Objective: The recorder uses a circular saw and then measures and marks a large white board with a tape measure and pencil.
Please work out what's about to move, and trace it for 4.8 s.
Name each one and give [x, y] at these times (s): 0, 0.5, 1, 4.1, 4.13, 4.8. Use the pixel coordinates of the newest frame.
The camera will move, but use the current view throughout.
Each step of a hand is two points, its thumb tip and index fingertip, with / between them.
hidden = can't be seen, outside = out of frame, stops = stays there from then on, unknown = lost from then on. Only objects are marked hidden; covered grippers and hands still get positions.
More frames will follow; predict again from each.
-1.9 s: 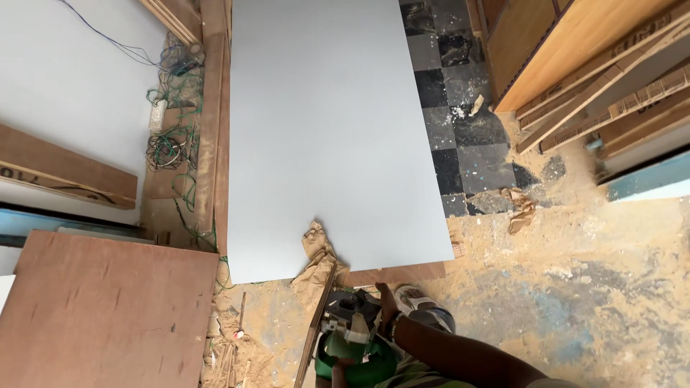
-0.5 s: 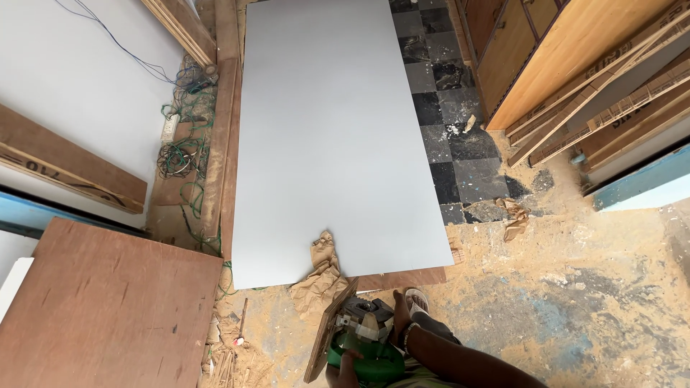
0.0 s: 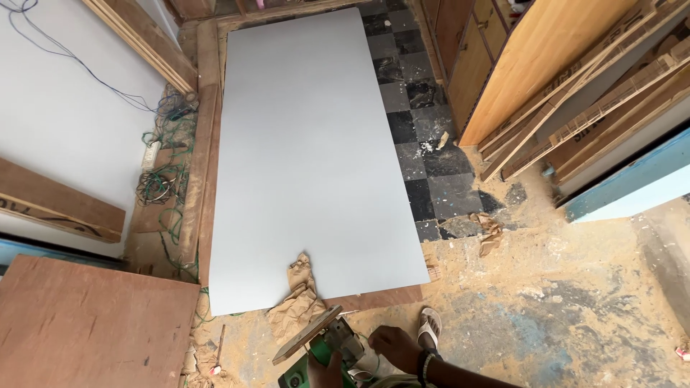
green circular saw: [321, 347] [412, 326] [453, 304] [440, 221] stops
large white board: [309, 156] [309, 156] [309, 156] [311, 201] [311, 202] [307, 198]
left hand: [335, 348]/[326, 342] [424, 363]/[404, 358] [459, 341]/[441, 325] [393, 295]/[393, 294] [389, 292]/[388, 291] [306, 293]/[304, 297]
right hand: [372, 334]/[374, 341] [397, 347]/[394, 340] [441, 331]/[437, 333] [437, 272]/[445, 281] [437, 271]/[443, 280] [434, 275]/[436, 278]

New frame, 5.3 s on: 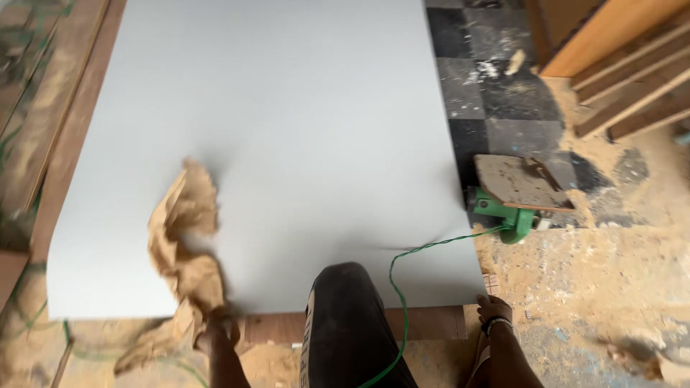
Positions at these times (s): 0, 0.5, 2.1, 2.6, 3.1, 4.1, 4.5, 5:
large white board: [270, 145] [273, 176] [312, 127] [292, 112] [333, 88] [357, 121] stops
crumpled brown paper strip: [189, 291] [134, 364] hidden [309, 221] stops
left hand: [216, 295]/[215, 308] [132, 377]/outside unknown
right hand: [478, 295]/[480, 298] [482, 292]/[485, 298] [468, 302]/[473, 306] [465, 315]/[473, 320] [452, 301]/[473, 296] [398, 294]/[406, 281] [413, 287]/[428, 280] [422, 324]/[430, 295]

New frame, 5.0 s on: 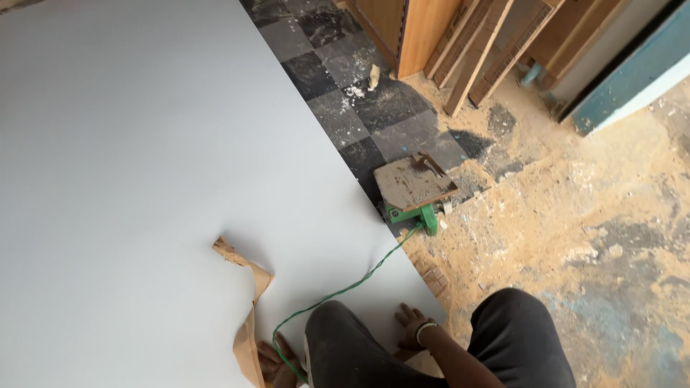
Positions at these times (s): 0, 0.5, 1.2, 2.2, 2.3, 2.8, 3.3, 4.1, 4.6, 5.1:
green power cord: [313, 307] [313, 307] [422, 375] outside outside outside stops
left hand: [292, 344]/[269, 330] [266, 328]/[274, 332] outside/[423, 380] [335, 305]/[370, 291] [333, 305]/[369, 292] [338, 301]/[365, 291] [318, 270]/[312, 232] [347, 365]/[340, 275] unknown
right hand: [396, 345]/[394, 312] [375, 329]/[379, 321] [388, 309]/[371, 304] [386, 322]/[376, 321] [382, 326]/[376, 326] [380, 315]/[381, 321] [364, 242]/[343, 224] [376, 368]/[359, 261] unknown

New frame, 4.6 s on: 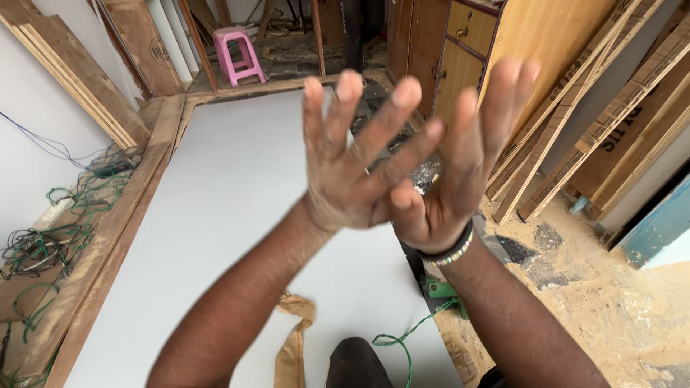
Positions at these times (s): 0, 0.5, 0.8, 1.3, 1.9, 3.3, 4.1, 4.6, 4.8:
green power cord: [397, 341] [397, 341] [397, 341] [380, 335] [385, 327] [335, 306] stops
tape measure: hidden hidden hidden hidden [398, 387] [347, 329] [347, 375] [340, 372] [335, 368]
left hand: [418, 191]/[439, 124] [349, 359]/[358, 337] [346, 380]/[364, 349] [393, 333]/[388, 322] [405, 387]/[403, 365] [355, 333]/[344, 328] [350, 379]/[348, 367] [345, 367]/[344, 365] [340, 369]/[337, 367]
right hand: [405, 195]/[455, 107] [366, 329]/[337, 309] [370, 334]/[326, 317] [392, 328]/[381, 333] [413, 379]/[403, 382] [506, 322]/[503, 327] [453, 354]/[457, 360] [452, 346]/[456, 352] [463, 338]/[462, 336]

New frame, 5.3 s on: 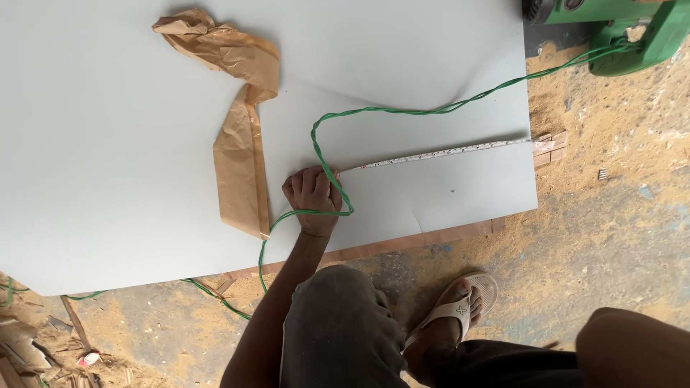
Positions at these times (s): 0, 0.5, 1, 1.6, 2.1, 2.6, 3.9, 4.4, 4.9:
tape measure: [332, 176] [336, 174] [329, 168] [329, 172] [334, 176] [334, 174] [341, 171] stops
pink pencil: hidden hidden [549, 114] [549, 115] [550, 115] [563, 114] [547, 102] [552, 105] [592, 117]

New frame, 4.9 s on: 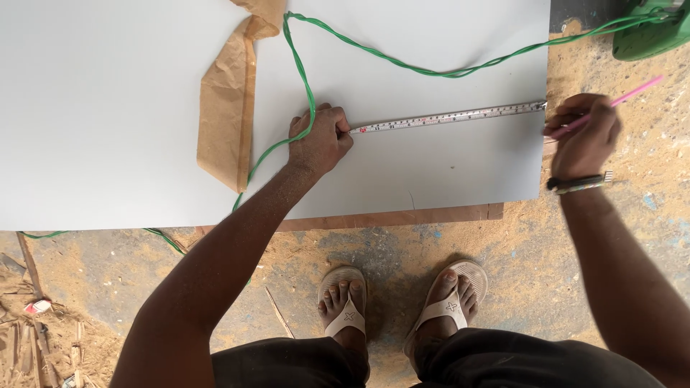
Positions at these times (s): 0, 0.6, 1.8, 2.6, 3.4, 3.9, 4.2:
tape measure: [343, 134] [341, 132] [339, 131] [340, 138] [334, 149] [333, 151] [329, 154]
pink pencil: [606, 107] [414, 133] [564, 94] [543, 94] [559, 111] [572, 114] [557, 114]
right hand: [596, 95]/[566, 106] [392, 135]/[396, 130] [542, 98]/[541, 105] [522, 118]/[529, 127] [539, 114]/[538, 125] [556, 112]/[548, 128] [568, 104]/[532, 103]

